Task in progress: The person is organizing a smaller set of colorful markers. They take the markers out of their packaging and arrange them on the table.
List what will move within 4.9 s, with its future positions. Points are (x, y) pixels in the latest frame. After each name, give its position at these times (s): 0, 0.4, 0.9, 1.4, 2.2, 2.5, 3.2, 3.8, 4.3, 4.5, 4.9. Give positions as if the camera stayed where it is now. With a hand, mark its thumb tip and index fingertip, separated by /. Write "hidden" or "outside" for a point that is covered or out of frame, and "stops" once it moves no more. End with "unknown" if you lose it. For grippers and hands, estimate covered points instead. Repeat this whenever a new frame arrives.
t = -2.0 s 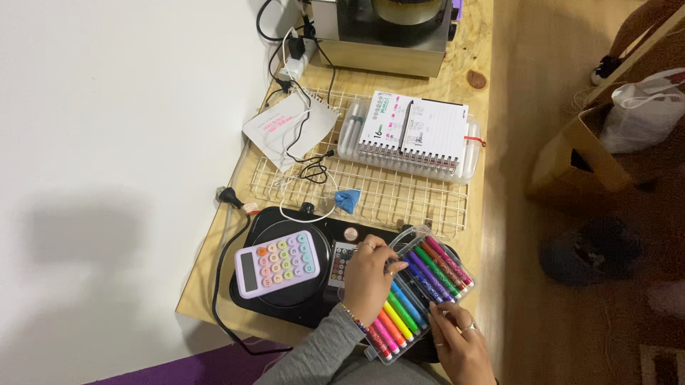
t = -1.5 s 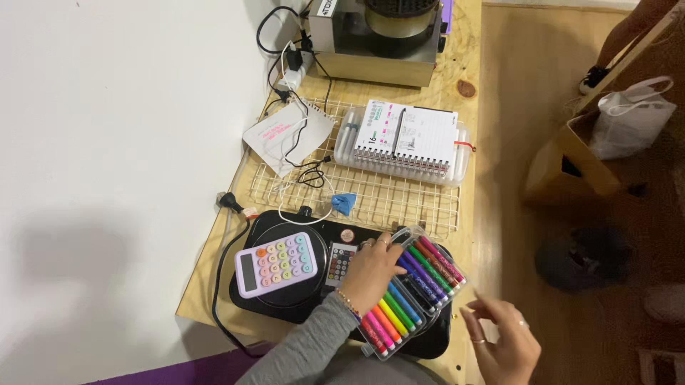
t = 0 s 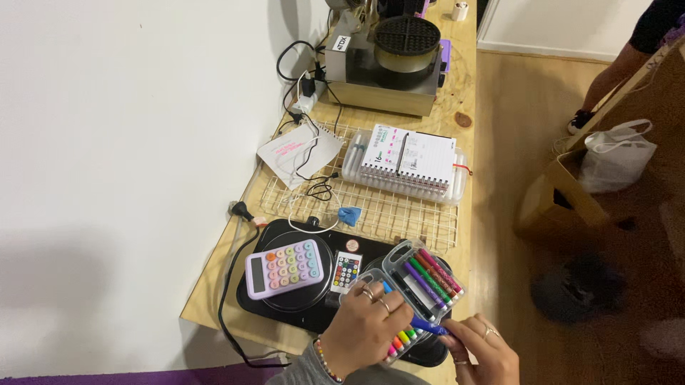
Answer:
dark blue marker: (421, 324) (494, 328) (477, 335) (455, 335) (415, 330) (416, 334) (416, 306) (447, 257) (425, 290) stops
left hand: (411, 320)/(403, 320) (361, 297)/(366, 295) (407, 331)/(415, 322) (414, 336)/(421, 326) (418, 342)/(403, 329) (413, 338)/(407, 330) (397, 291)/(392, 284) (417, 251)/(424, 233) (405, 290)/(410, 271) (407, 293)/(409, 273) (409, 299)/(410, 276)
right hand: (442, 340)/(443, 332) (498, 338)/(498, 325) (482, 351)/(483, 336) (458, 347)/(464, 337) (428, 346)/(427, 336) (433, 341)/(425, 334) (434, 331)/(432, 314) (473, 296)/(472, 289) (443, 326)/(440, 317) (443, 323)/(438, 313) (430, 329)/(439, 312)

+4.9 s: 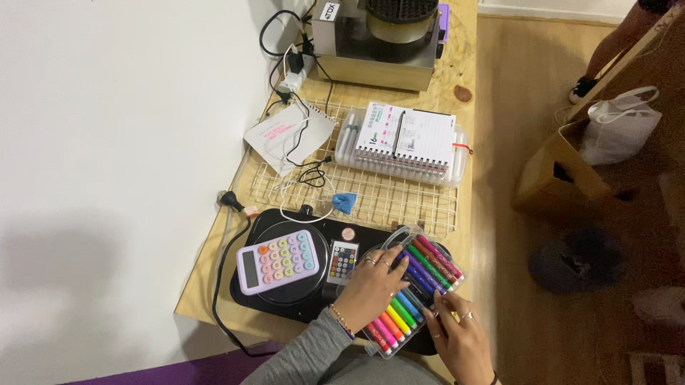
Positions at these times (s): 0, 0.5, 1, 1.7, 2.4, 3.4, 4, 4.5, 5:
purple marker: (426, 273) (426, 273) (426, 273) (428, 277) (421, 306) (550, 369) outside outside outside
left hand: (405, 288)/(406, 264) (404, 270)/(403, 265) (394, 266)/(401, 258) (426, 271)/(422, 262) (417, 322)/(414, 306) (404, 365)/(404, 352) outside outside outside
right hand: (428, 318)/(437, 301) (436, 315)/(435, 302) (431, 301)/(438, 290) (431, 301)/(440, 290) (430, 317)/(437, 305) outside/(558, 365) outside outside outside

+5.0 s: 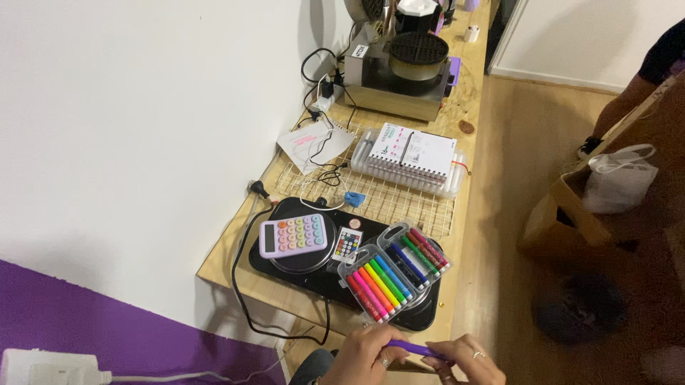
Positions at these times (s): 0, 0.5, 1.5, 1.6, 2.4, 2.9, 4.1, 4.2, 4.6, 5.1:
purple marker: (418, 350) (414, 337) (484, 267) (492, 261) (457, 263) (435, 267) (405, 288) (410, 281) (414, 259) (415, 254)
left hand: (406, 356)/(407, 348) (411, 347)/(410, 331) (366, 263)/(365, 272) (366, 269)/(368, 276) (404, 276)/(406, 262) (434, 277)/(436, 262) (398, 293)/(397, 286) (396, 274)/(396, 272) (398, 248)/(403, 241) (393, 259)/(404, 247)
right hand: (424, 365)/(426, 356) (412, 346)/(419, 333) (478, 276)/(481, 267) (486, 273)/(487, 265) (456, 287)/(452, 278) (435, 288)/(434, 274) (397, 306)/(403, 297) (411, 306)/(414, 291) (424, 285)/(428, 279) (428, 281)/(426, 276)

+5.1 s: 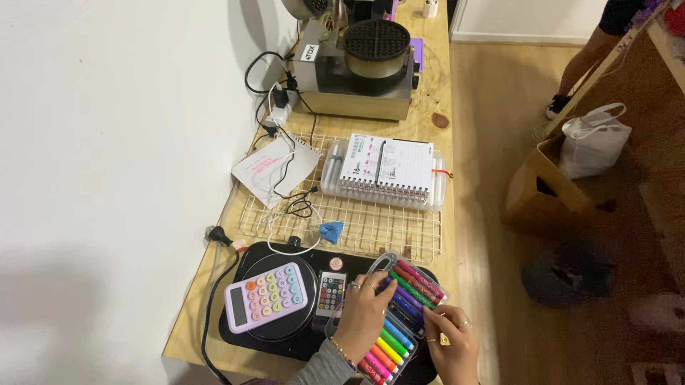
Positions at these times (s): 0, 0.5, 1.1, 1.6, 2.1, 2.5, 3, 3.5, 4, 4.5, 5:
dark green marker: (413, 291) (413, 291) (413, 291) (413, 291) (409, 297) (410, 322) (404, 322) (395, 324) (401, 343) (399, 338) (395, 347)
left hand: (385, 301)/(395, 286) (398, 307)/(396, 288) (397, 287)/(389, 270) (389, 292)/(382, 284) (390, 294)/(398, 286) (405, 316)/(412, 310) (404, 333)/(396, 325) (385, 337)/(391, 332) (387, 353)/(389, 342) (397, 353)/(392, 340) (387, 354)/(377, 356)
right hand: (428, 323)/(424, 317) (426, 331)/(424, 312) (412, 339)/(428, 312) (407, 341)/(422, 311) (411, 344)/(427, 307) (415, 339)/(415, 300) (507, 314)/(525, 297) (530, 339)/(532, 325) (414, 358)/(414, 347) (407, 350)/(405, 337) (401, 356)/(401, 346)

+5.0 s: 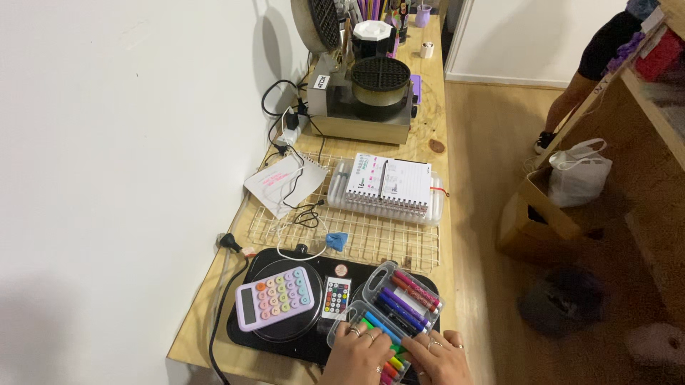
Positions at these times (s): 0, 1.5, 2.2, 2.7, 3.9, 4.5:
dark green marker: (398, 349) (523, 306) (441, 327) (414, 324) (403, 343) (450, 331)
left hand: (391, 354)/(382, 355) (380, 358)/(385, 348) (388, 325)/(395, 315) (395, 334)/(397, 322) (394, 334)/(384, 339) (365, 295)/(361, 320)
right hand: (404, 356)/(404, 348) (511, 315)/(549, 306) (444, 339)/(436, 325) (424, 345)/(417, 327) (401, 349)/(400, 357) (450, 338)/(444, 330)

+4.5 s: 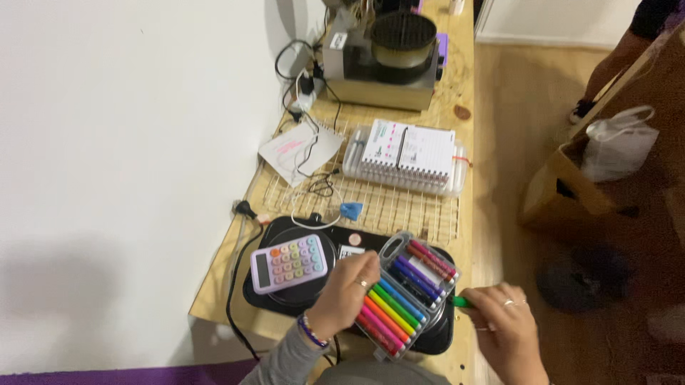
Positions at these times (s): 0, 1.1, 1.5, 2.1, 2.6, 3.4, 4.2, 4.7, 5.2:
dark green marker: (467, 304) (443, 298) (421, 298) (425, 282) (499, 275) (430, 270) (424, 266) stops
left hand: (379, 264)/(374, 289) (439, 312)/(438, 295) (422, 307)/(422, 296) (413, 285)/(411, 283) (328, 236)/(337, 239) (419, 292)/(419, 264) (405, 265)/(406, 253) (417, 246)/(405, 242) (419, 259)/(418, 259)
right hand: (467, 311)/(461, 302) (454, 307)/(445, 295) (440, 317)/(434, 297) (432, 302)/(430, 287) (502, 294)/(503, 291) (444, 296)/(445, 285) (412, 314)/(439, 276) (410, 314)/(429, 274) (425, 304)/(434, 285)

